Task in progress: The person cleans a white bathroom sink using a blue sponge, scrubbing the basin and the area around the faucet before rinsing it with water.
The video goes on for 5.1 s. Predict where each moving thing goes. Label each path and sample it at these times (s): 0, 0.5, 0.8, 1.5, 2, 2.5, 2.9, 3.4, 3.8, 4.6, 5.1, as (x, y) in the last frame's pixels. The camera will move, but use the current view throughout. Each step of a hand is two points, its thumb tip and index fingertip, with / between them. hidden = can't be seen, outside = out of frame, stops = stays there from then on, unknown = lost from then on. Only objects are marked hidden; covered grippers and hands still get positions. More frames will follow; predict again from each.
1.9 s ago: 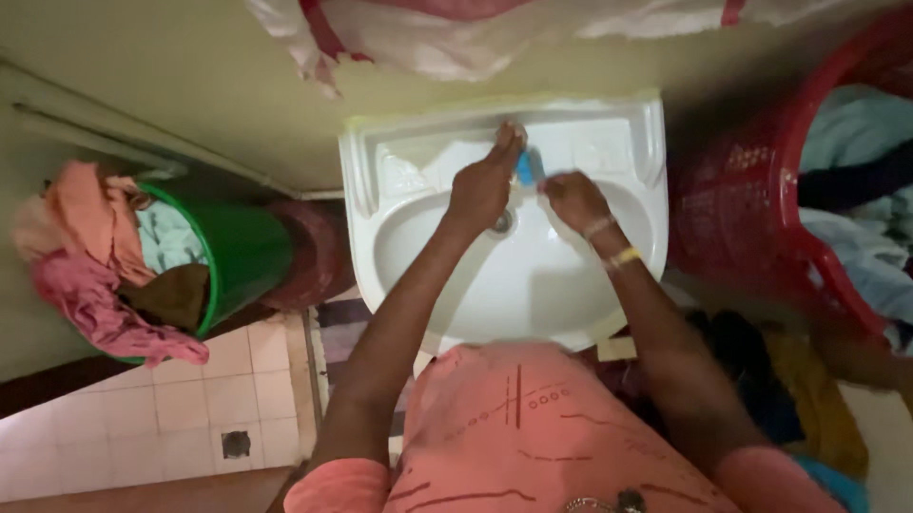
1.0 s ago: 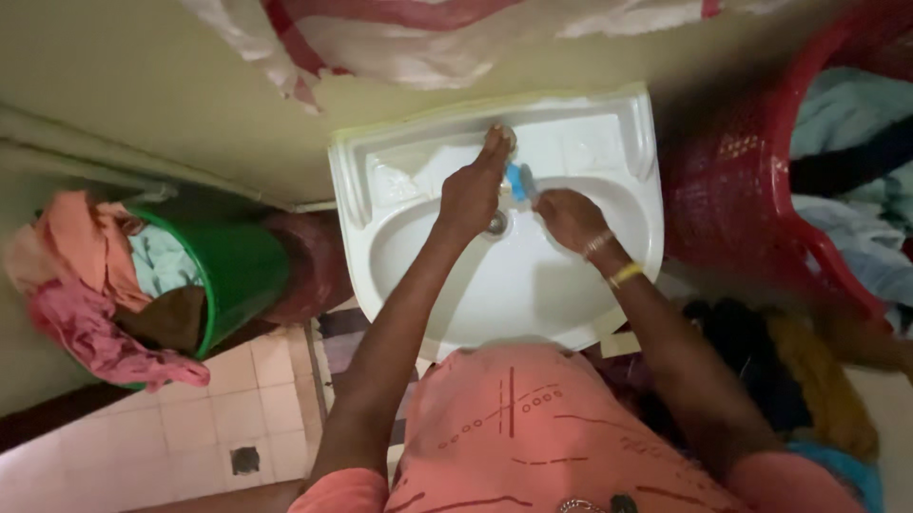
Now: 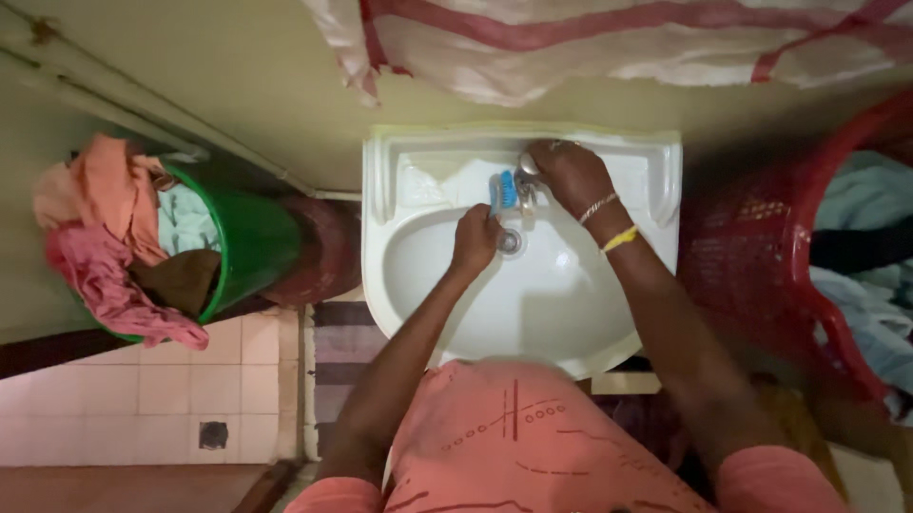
small blue scrubbing brush with grey handle: (502, 194) (509, 182) (513, 190) (515, 174) (518, 183) (520, 187) (518, 186) (511, 157) (506, 159) (515, 196) (509, 182)
left hand: (496, 217)/(491, 226) (500, 216)/(503, 217) (504, 223)/(506, 223) (512, 205)/(513, 208) (510, 214)/(513, 213) (511, 217)/(512, 217) (509, 219)/(513, 216) (508, 188)/(510, 191) (504, 191)/(504, 186) (516, 213)/(515, 222) (510, 213)/(513, 218)
right hand: (534, 172)/(534, 157) (552, 193)/(529, 144) (551, 196)/(525, 145) (542, 201)/(526, 147) (545, 200)/(524, 149) (540, 202)/(525, 150) (541, 202)/(524, 145) (541, 205)/(525, 148) (541, 207)/(526, 149) (530, 207)/(521, 144) (531, 209)/(522, 150)

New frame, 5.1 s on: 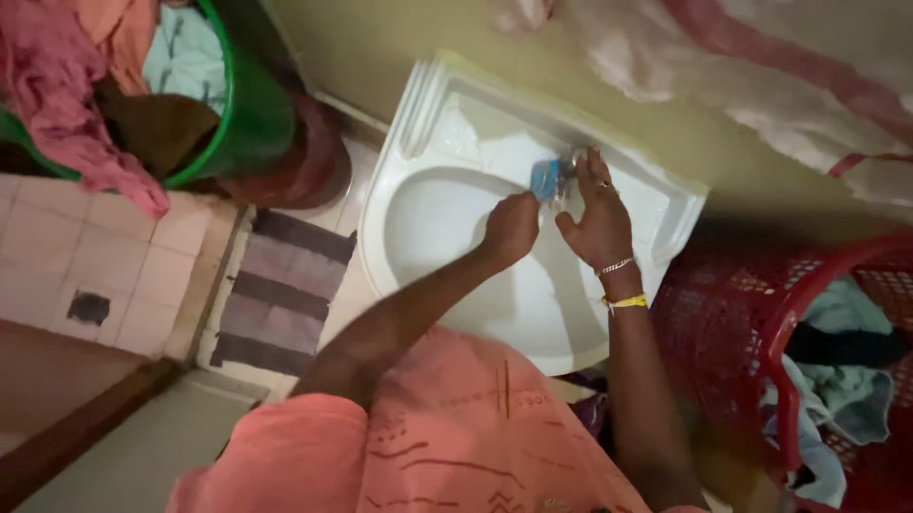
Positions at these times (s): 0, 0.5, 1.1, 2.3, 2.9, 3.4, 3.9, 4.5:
small blue scrubbing brush with grey handle: (544, 182) (527, 162) (479, 125) (511, 178) (483, 169) (506, 152) (470, 145) (456, 141)
left hand: (530, 211)/(530, 217) (507, 191)/(510, 185) (467, 166)/(469, 170) (495, 209)/(496, 207) (468, 190)/(471, 191) (487, 179)/(490, 182) (453, 175)/(453, 176) (436, 175)/(432, 155)

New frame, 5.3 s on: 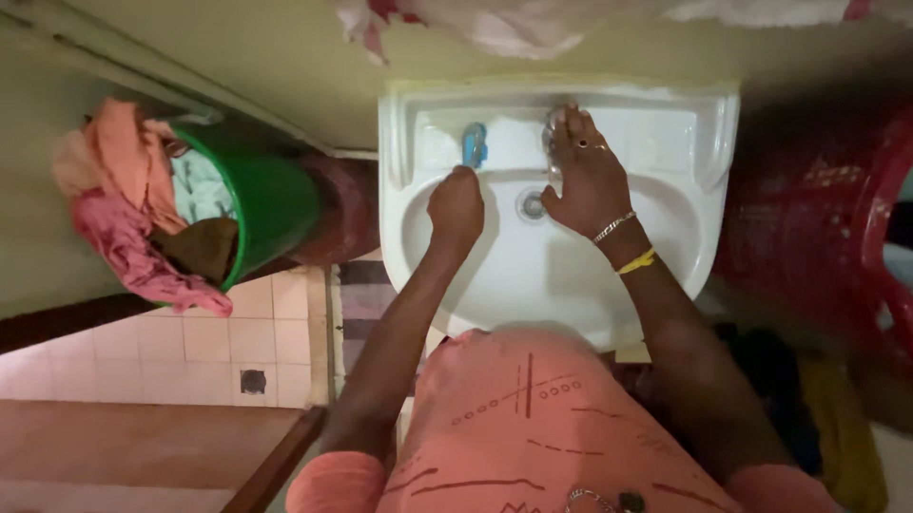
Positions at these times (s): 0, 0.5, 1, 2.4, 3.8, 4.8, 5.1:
small blue scrubbing brush with grey handle: (472, 148) (451, 199) (468, 195) (470, 195) (434, 202) (477, 183) (491, 182)
left hand: (462, 195)/(464, 197) (459, 211)/(456, 224) (473, 204)/(464, 209) (473, 212)/(462, 221) (432, 226)/(428, 235) (470, 209)/(466, 213) (490, 196)/(483, 202)
right hand: (553, 190)/(563, 112) (550, 197)/(561, 125) (557, 185)/(563, 120) (557, 198)/(560, 134) (558, 198)/(562, 130) (559, 193)/(565, 125) (557, 195)/(564, 123)

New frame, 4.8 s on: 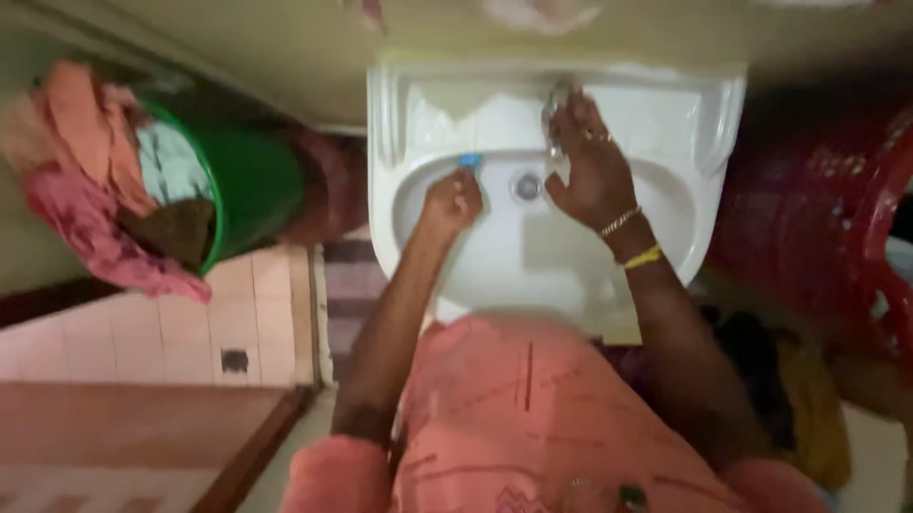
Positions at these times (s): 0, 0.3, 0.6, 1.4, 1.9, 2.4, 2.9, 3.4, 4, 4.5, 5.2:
small blue scrubbing brush with grey handle: (468, 164) (482, 162) (484, 168) (527, 165) (524, 172) (480, 176) (422, 196) (407, 194) (506, 162) (526, 165) (432, 187)
left hand: (461, 191)/(457, 194) (482, 177)/(474, 184) (487, 177)/(479, 183) (528, 172)/(521, 182) (528, 177)/(517, 181) (476, 182)/(470, 192) (424, 204)/(428, 212) (413, 207)/(409, 225) (502, 176)/(494, 183) (533, 186)/(523, 190) (432, 200)/(428, 212)
right hand: (555, 177)/(564, 104) (553, 178)/(562, 103) (555, 179)/(565, 101) (552, 173)/(548, 104) (551, 180)/(546, 110) (556, 183)/(554, 111) (558, 184)/(556, 114) (557, 183)/(560, 108) stops

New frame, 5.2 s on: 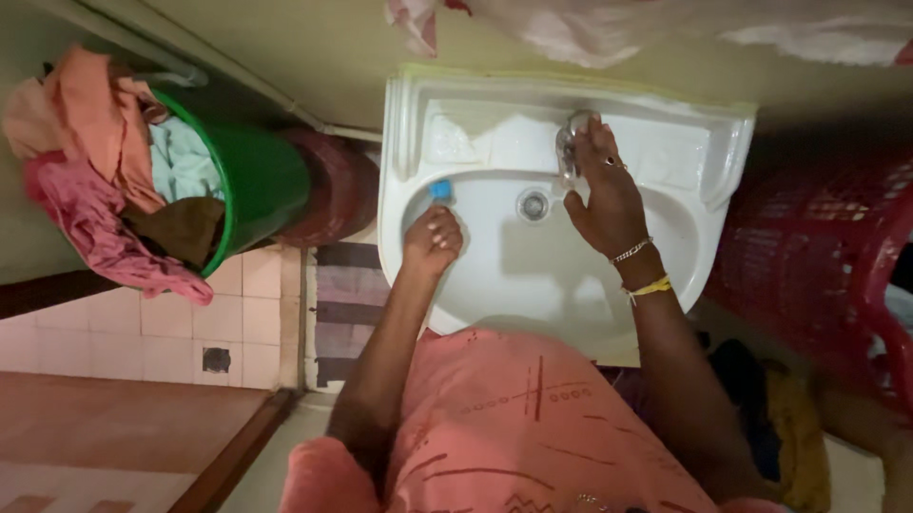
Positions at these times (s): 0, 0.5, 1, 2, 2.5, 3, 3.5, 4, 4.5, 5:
small blue scrubbing brush with grey handle: (441, 195) (493, 186) (535, 187) (411, 209) (479, 185) (544, 190) (533, 183) (564, 193) (567, 209) (560, 213)
left hand: (438, 207)/(434, 218) (484, 201)/(478, 211) (527, 199)/(518, 207) (410, 223)/(404, 238) (476, 195)/(472, 202) (536, 205)/(529, 211) (521, 204)/(513, 209) (558, 211)/(552, 217) (559, 224)/(563, 233) (531, 227)/(539, 232)
right hand: (573, 195)/(583, 126) (570, 199)/(578, 132) (572, 198)/(580, 132) (575, 194)/(589, 126) (570, 194)/(582, 129) (587, 184)/(583, 126) (598, 188)/(589, 126) (604, 192)/(615, 150) (580, 229)/(558, 243) (557, 228)/(548, 227)

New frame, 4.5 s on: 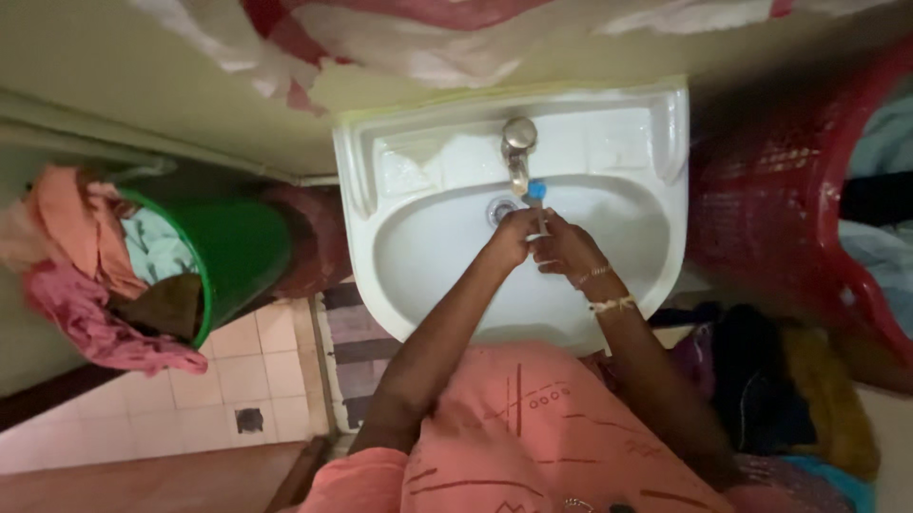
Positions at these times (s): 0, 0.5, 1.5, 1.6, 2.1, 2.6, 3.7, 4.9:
small blue scrubbing brush with grey handle: (536, 197) (531, 203) (541, 195) (540, 195) (565, 191) (583, 192) (588, 192) (602, 200)
left hand: (536, 212)/(542, 219) (505, 225)/(515, 226) (502, 171)/(513, 143) (505, 170)/(514, 137) (503, 167)/(519, 129) (500, 166)/(507, 134) (492, 172)/(514, 137) (495, 176)/(510, 136)
right hand: (551, 215)/(534, 233) (532, 218)/(523, 219) (547, 205)/(526, 207) (543, 209)/(528, 208) (579, 208)/(583, 217) (602, 206)/(603, 213) (591, 205)/(588, 214) (624, 214)/(623, 224)

